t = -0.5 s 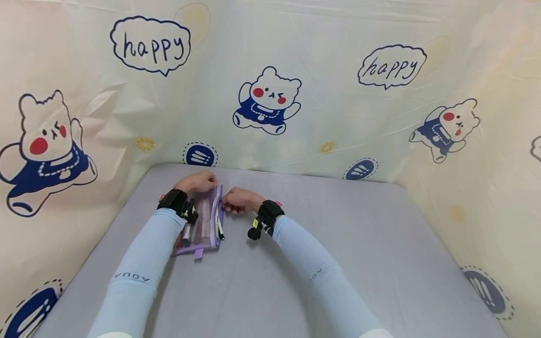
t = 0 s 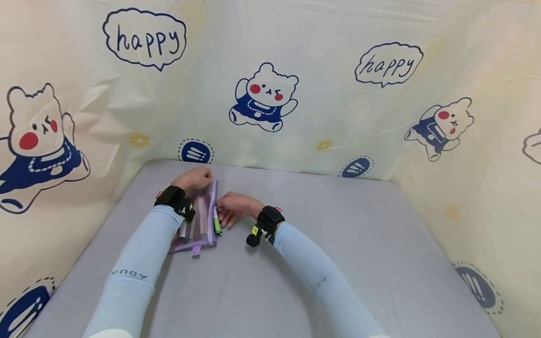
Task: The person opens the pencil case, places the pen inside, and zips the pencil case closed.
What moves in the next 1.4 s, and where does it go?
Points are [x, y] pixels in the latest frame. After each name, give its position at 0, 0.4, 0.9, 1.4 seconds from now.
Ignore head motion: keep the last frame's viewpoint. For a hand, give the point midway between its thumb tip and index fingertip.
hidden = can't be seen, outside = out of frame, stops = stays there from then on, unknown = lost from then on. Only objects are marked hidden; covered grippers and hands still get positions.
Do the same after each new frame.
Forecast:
right hand: [210, 212] [208, 213] [210, 219] [219, 223]

